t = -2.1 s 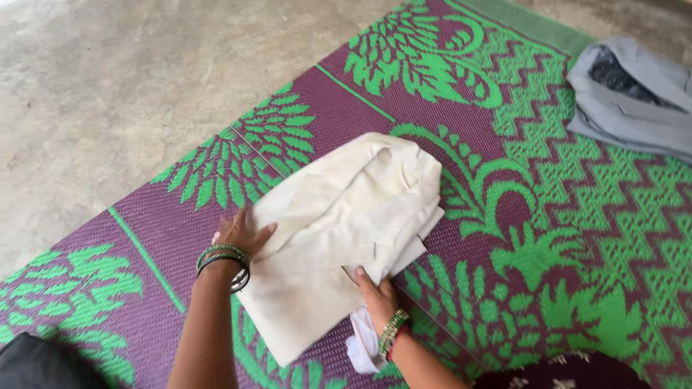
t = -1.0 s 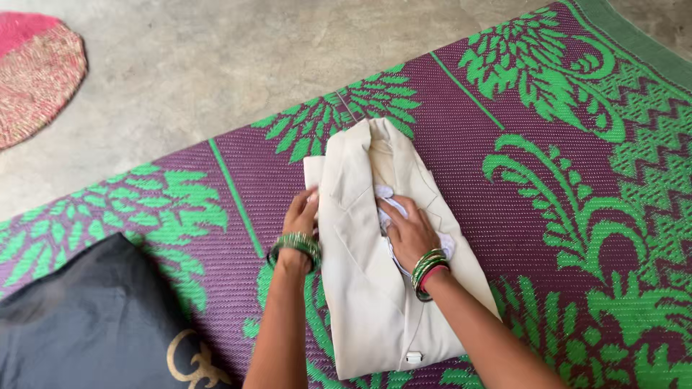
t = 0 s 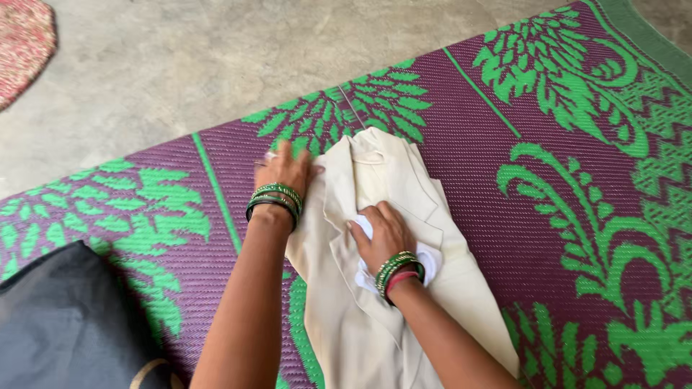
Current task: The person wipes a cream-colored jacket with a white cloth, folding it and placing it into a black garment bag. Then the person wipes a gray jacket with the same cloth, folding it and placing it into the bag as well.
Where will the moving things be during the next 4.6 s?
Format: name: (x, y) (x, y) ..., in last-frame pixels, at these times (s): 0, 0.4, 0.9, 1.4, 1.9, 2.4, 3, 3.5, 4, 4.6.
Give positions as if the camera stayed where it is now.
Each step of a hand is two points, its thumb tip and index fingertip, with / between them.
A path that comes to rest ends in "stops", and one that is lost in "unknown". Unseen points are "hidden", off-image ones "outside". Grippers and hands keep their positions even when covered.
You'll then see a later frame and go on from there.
cream jacket: (384, 265) (385, 264) (389, 254) (383, 257) (385, 248) (381, 255) (383, 255) (392, 263) stops
white cloth: (389, 257) (398, 256) (425, 248) (425, 248) (425, 248) (425, 248) (425, 248) (425, 248) (409, 261) (354, 260)
left hand: (322, 166)/(305, 146) (332, 209)/(302, 166) (368, 205)/(365, 160) (388, 196)/(372, 163) (388, 201)/(366, 166) (403, 218)/(383, 175) (409, 226)/(385, 179) (341, 203)/(321, 167) (351, 235)/(348, 203) (332, 207)/(333, 171)
right hand: (351, 223)/(362, 218) (362, 220)/(373, 213) (409, 201)/(412, 180) (414, 190)/(400, 191) (427, 164)/(435, 174) (409, 174)/(398, 188) (428, 177)/(449, 166) (395, 204)/(401, 172) (411, 296)/(391, 266) (343, 330)/(320, 306)

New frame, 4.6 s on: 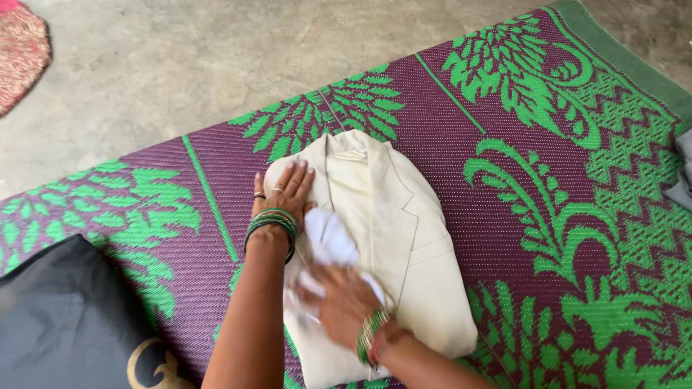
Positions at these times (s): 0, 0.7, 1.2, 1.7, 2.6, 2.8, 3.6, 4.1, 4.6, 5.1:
cream jacket: (365, 257) (363, 254) (363, 247) (360, 251) (348, 244) (351, 243) (349, 240) (357, 247) stops
white cloth: (330, 249) (391, 227) (391, 227) (391, 227) (391, 227) (391, 227) (391, 227) (410, 214) (430, 203) (455, 345)
left hand: (313, 202)/(314, 168) (322, 150)/(312, 147) (307, 146)/(308, 145) (305, 153)/(300, 156) (313, 146)/(303, 144) (311, 145)/(298, 146) (314, 140)/(300, 145) (367, 186)/(369, 160) (362, 208)/(392, 183) (378, 222)/(382, 194)
right hand: (322, 318)/(300, 295) (363, 160)/(375, 134) (394, 136)/(372, 142) (379, 146)/(387, 161) (374, 140)/(382, 140) (371, 138)/(377, 142) (370, 139)/(374, 149) (372, 244)/(394, 191) (436, 232)/(422, 210) (481, 379)/(480, 376)

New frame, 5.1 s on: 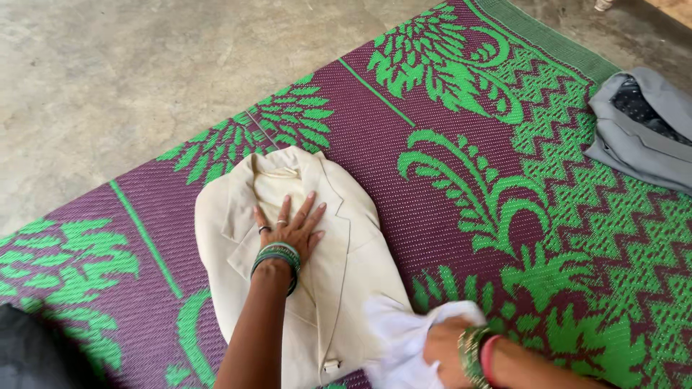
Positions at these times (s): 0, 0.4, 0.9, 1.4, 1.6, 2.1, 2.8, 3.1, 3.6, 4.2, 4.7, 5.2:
cream jacket: (299, 268) (299, 268) (299, 268) (299, 268) (299, 268) (299, 268) (299, 268) (299, 268) (295, 268) (263, 284) outside outside
white cloth: (411, 340) (327, 269) (385, 300) (292, 337) (312, 341) (322, 256) (343, 252) (357, 242) (383, 275) (343, 290) outside outside
left hand: (323, 234)/(324, 205) (307, 293)/(299, 263) (312, 288)/(298, 253) (287, 301)/(279, 268) (289, 296)/(278, 263) (331, 309)/(294, 276) (323, 311)/(288, 275) (321, 311)/(285, 275) (250, 301)/(198, 313) (213, 300)/(215, 293) outside outside
right hand: (438, 369)/(438, 366) (340, 306)/(324, 281) (408, 301)/(400, 292) (346, 346)/(315, 354) (368, 308)/(348, 315) (362, 278)/(339, 260) (336, 267)/(326, 251) (346, 229)/(361, 197) (362, 274)/(377, 254) (326, 289)/(327, 268) outside outside

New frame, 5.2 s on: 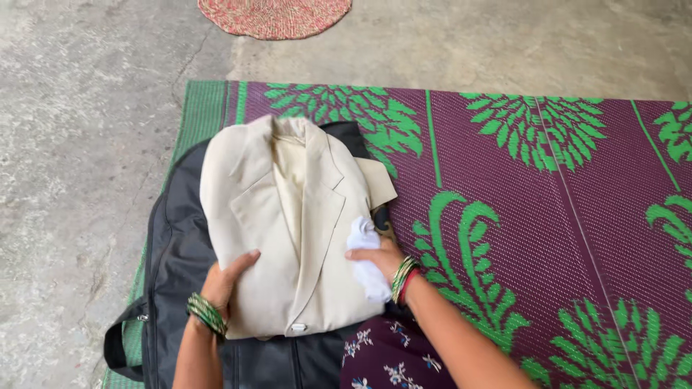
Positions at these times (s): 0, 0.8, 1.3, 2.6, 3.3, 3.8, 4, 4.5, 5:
cream jacket: (292, 227) (293, 223) (303, 195) stops
white cloth: (368, 257) (365, 255) (302, 204) (546, 192) outside outside outside outside (548, 164)
gray jacket: outside outside outside outside outside outside outside (691, 256) (526, 153)
left hand: (252, 253)/(252, 251) (259, 239)/(235, 237) (281, 225)/(258, 183) (511, 191)/(527, 153) outside outside outside outside/(664, 219) (483, 89)/(480, 95)
right hand: (348, 254)/(351, 244) (347, 245)/(353, 231) (308, 225)/(308, 172) (556, 216)/(568, 165) outside outside outside outside (558, 187)/(572, 155)

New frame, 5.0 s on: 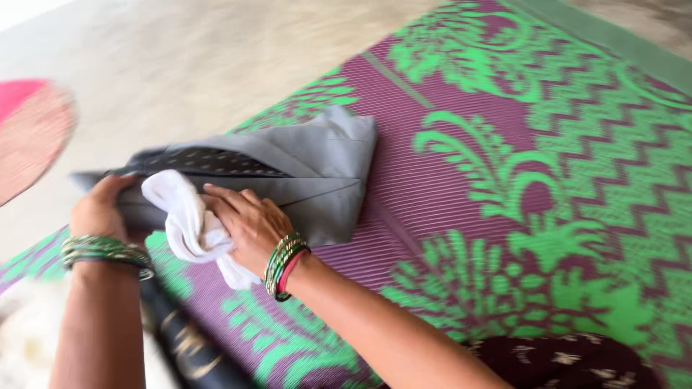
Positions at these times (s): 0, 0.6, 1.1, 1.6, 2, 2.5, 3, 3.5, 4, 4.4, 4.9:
white cloth: (195, 225) (307, 228) (288, 183) (297, 202) (332, 107) (381, 235) (391, 223) (341, 212) (330, 183) (381, 234) (400, 194)
gray jacket: (254, 178) (194, 234) (181, 252) (206, 251) (309, 187) (334, 202) (329, 211) (340, 242) (362, 247) (327, 257) (363, 267)
left hand: (118, 174)/(135, 172) (243, 220)/(219, 198) (257, 179)/(247, 167) (239, 210)/(222, 195) (238, 141)/(194, 108) (320, 292)/(306, 234) (268, 241)/(278, 231) (252, 210)/(252, 197) (280, 206)/(262, 220) (246, 187)/(244, 195) (360, 198)/(348, 189)
right hand: (229, 233)/(214, 201) (311, 223)/(319, 204) (294, 176)/(282, 141) (300, 187)/(300, 170) (350, 84)/(334, 60) (379, 244)/(369, 213) (399, 229)/(390, 211) (344, 212)/(337, 195) (338, 179)/(330, 166) (383, 230)/(374, 223) (418, 189)/(397, 173)

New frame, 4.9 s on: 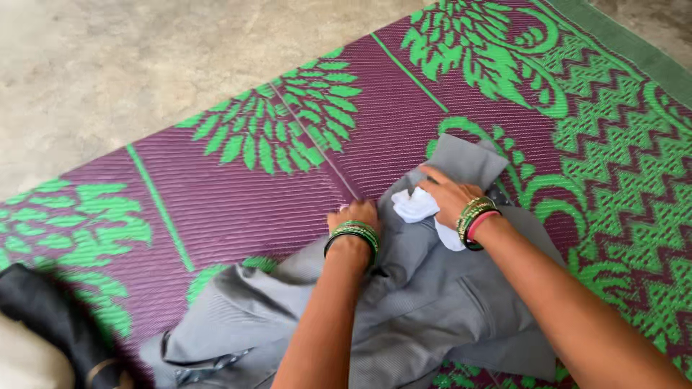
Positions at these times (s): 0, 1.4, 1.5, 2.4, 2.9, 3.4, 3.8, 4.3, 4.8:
white cloth: (424, 212) (337, 181) (339, 168) (381, 232) (388, 209) stops
gray jacket: (373, 292) (318, 215) (318, 215) (318, 215) (317, 210) (316, 209) (319, 209) (319, 211) (319, 201)
left hand: (380, 214)/(363, 200) (271, 194)/(251, 164) (263, 184)/(246, 157) (331, 218)/(323, 205) (334, 215)/(329, 210) (335, 211)/(334, 205) (342, 209)/(335, 203) (337, 214)/(334, 208) (344, 203)/(344, 192)
right hand: (444, 207)/(420, 185) (352, 197)/(333, 165) (349, 179)/(339, 152) (355, 214)/(351, 188) (352, 213)/(351, 203) (348, 217)/(352, 204) (352, 210)/(355, 204) (351, 214)/(345, 206) (396, 188)/(392, 170)

